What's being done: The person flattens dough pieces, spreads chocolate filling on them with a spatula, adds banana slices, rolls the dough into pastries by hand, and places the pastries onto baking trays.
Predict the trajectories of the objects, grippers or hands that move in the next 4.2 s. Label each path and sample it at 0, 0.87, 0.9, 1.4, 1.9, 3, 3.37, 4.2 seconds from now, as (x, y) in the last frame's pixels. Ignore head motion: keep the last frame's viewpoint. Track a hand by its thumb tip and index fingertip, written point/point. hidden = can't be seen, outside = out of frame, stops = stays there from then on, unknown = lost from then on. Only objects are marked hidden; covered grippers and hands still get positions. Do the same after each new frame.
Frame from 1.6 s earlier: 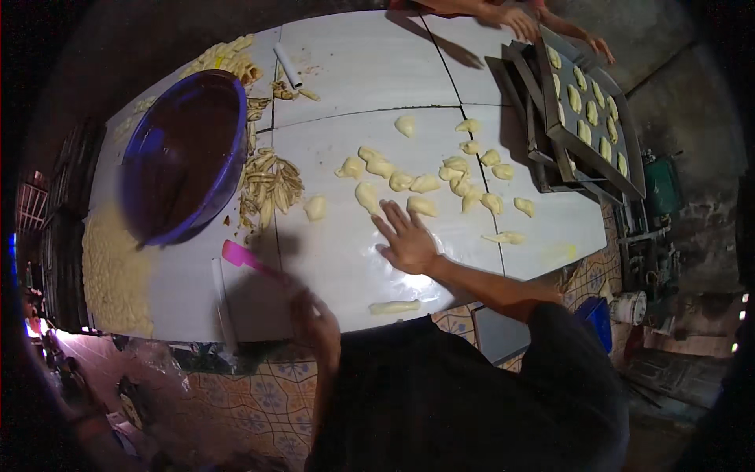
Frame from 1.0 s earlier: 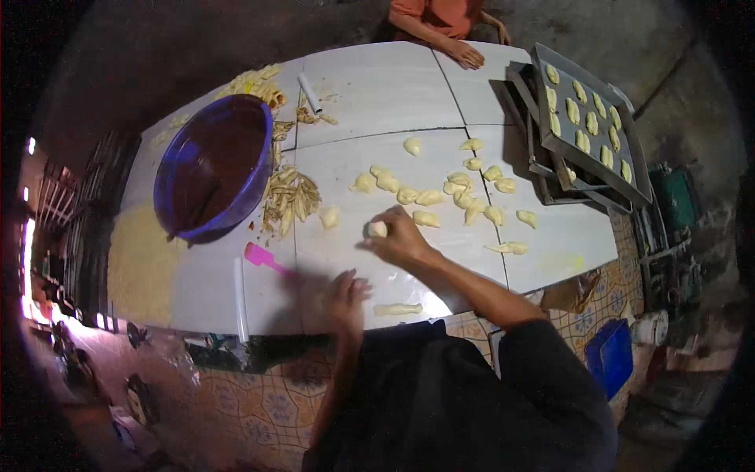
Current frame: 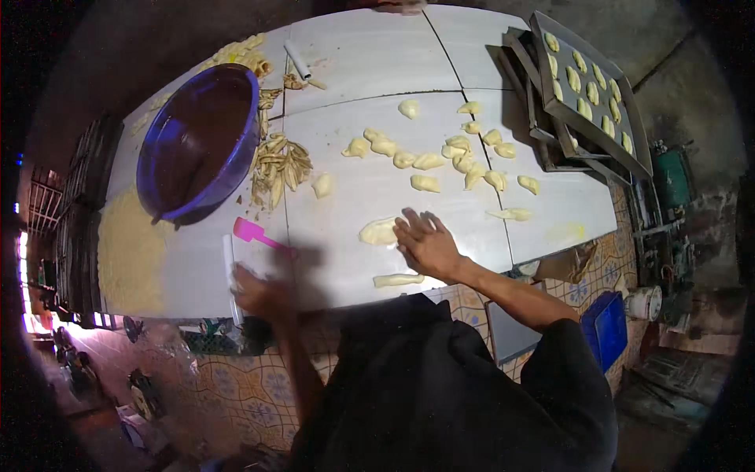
pink spatula: (255, 234) (255, 234) (255, 234) (255, 234) (240, 242) (233, 166) (380, 234) (239, 242)
white rolling pin: (231, 278) (375, 246) (378, 241) (326, 214) (246, 295) (242, 306) (241, 308) (225, 296)
pale dough piece: (381, 232) (374, 234) (376, 234) (356, 233) stops
left hand: (259, 272)/(237, 265) (366, 254)/(356, 230) (362, 242)/(348, 217) (365, 207)/(362, 181) (252, 301)/(233, 288) (250, 301)/(233, 284) (245, 292)/(229, 280) (239, 279)/(216, 269)
right hand: (398, 246)/(391, 226) (397, 244)/(394, 227) (392, 233)/(388, 216) (363, 152)/(360, 141) (252, 242)/(251, 228) (246, 159)/(251, 165) (400, 248)/(386, 233) (283, 170)/(292, 167)

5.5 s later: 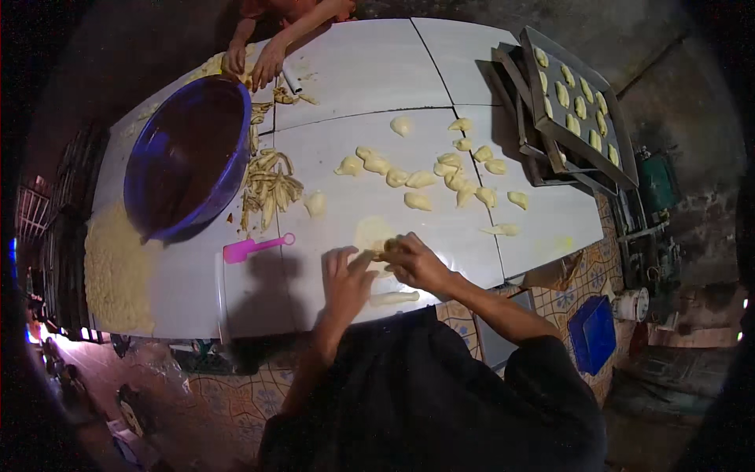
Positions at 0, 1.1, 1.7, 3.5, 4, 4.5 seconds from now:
pale dough piece: (375, 245) (365, 224) (370, 256) (487, 323) (471, 346) (503, 314)
rolled dough pastry: (394, 297) (394, 297) (394, 297) (492, 322) (474, 345) (505, 313)
grey metal baking tray: (505, 330) (505, 330) (505, 330) (505, 330) (531, 344) (614, 334)
left hand: (372, 267)/(369, 250) (361, 220)/(338, 197) (352, 255)/(353, 240) (461, 319)/(462, 321) (482, 321)/(482, 315) (514, 343)/(519, 326)
right hand: (393, 266)/(387, 257) (368, 225)/(375, 197) (390, 261)/(377, 247) (492, 340)/(485, 338) (475, 339)/(473, 338) (522, 377)/(521, 375)

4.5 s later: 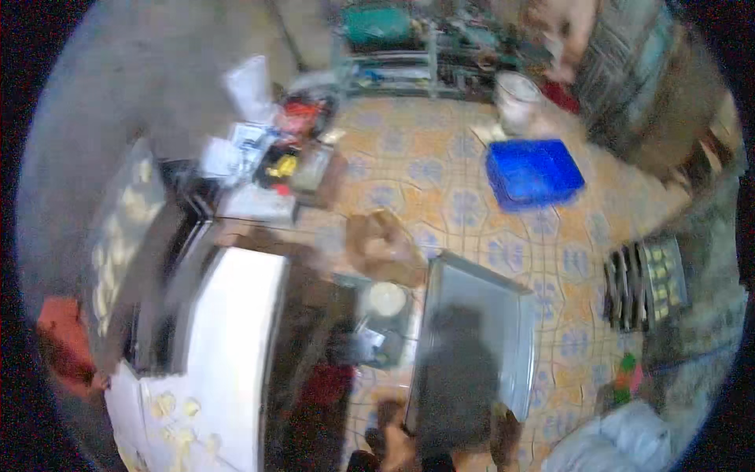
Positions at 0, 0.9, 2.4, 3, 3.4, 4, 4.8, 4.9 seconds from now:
pale dough piece: (398, 382) (110, 295) (136, 284) hidden hidden hidden hidden hidden
rolled dough pastry: (399, 380) (93, 310) (139, 292) hidden hidden hidden hidden hidden
pale dough piece: outside outside outside outside (183, 471) outside outside outside
grey metal baking tray: (472, 352) (72, 255) (87, 269) stops
left hand: (419, 424)/(408, 399) (100, 361)/(94, 352) outside outside outside outside outside outside
right hand: (489, 415)/(492, 403) (68, 329)/(71, 309) (266, 430)/(259, 415) outside outside outside outside outside

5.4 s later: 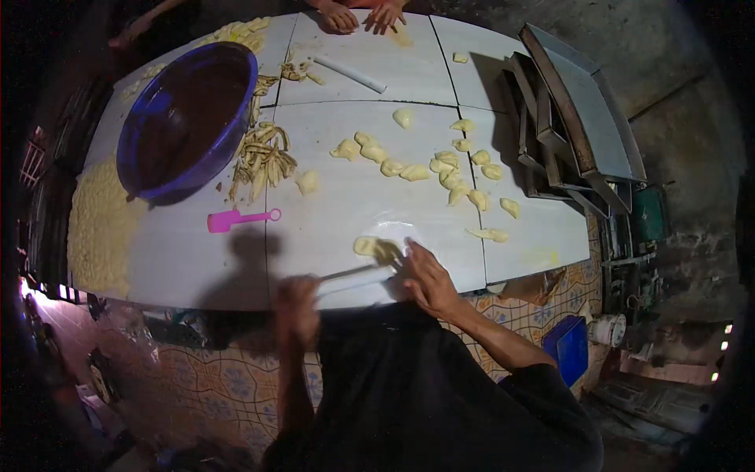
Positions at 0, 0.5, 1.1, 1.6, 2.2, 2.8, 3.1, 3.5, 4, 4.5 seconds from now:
pink spatula: (234, 219) (234, 219) (234, 219) (225, 234) (215, 156) (285, 198) (378, 254) (355, 251) (248, 218) (248, 218)
white rolling pin: (348, 281) (371, 271) (344, 215) (250, 275) (251, 281) (244, 292) (240, 282) (247, 272) (241, 278) (238, 282)
banana slice: hidden hidden hidden hidden hidden hidden hidden hidden (288, 168) (356, 230)
left hand: (304, 293)/(302, 276) (355, 273)/(349, 251) (366, 228)/(363, 219) (260, 297)/(239, 287) (257, 298)/(245, 295) (244, 299)/(233, 297) (248, 293)/(228, 277) (252, 283)/(234, 269) (247, 281)/(234, 280) (346, 235)/(347, 224)
right hand: (400, 275)/(396, 248) (396, 273)/(394, 257) (340, 185)/(336, 176) (231, 231)/(226, 220) (215, 145)/(212, 145) (312, 184)/(286, 192) (392, 279)/(381, 254) (377, 256)/(365, 252) (286, 175)/(285, 165) (372, 236)/(364, 226)

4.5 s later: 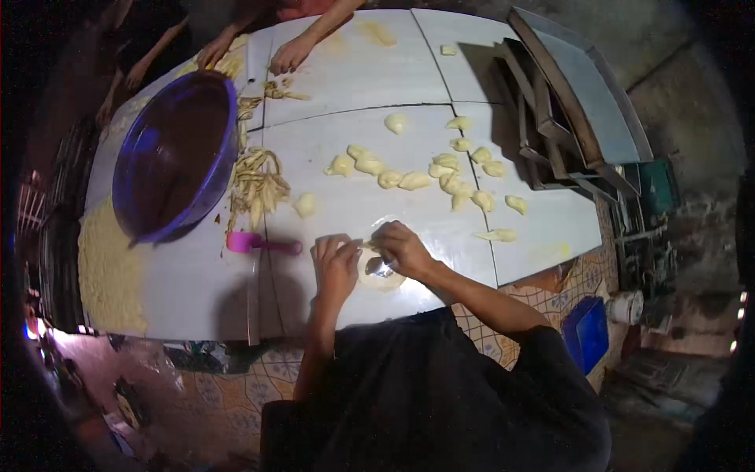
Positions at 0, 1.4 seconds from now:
pale dough piece: (379, 267) (384, 251)
left hand: (357, 251)/(358, 240) (377, 269)/(369, 245)
right hand: (383, 250)/(375, 240) (396, 267)/(403, 241)

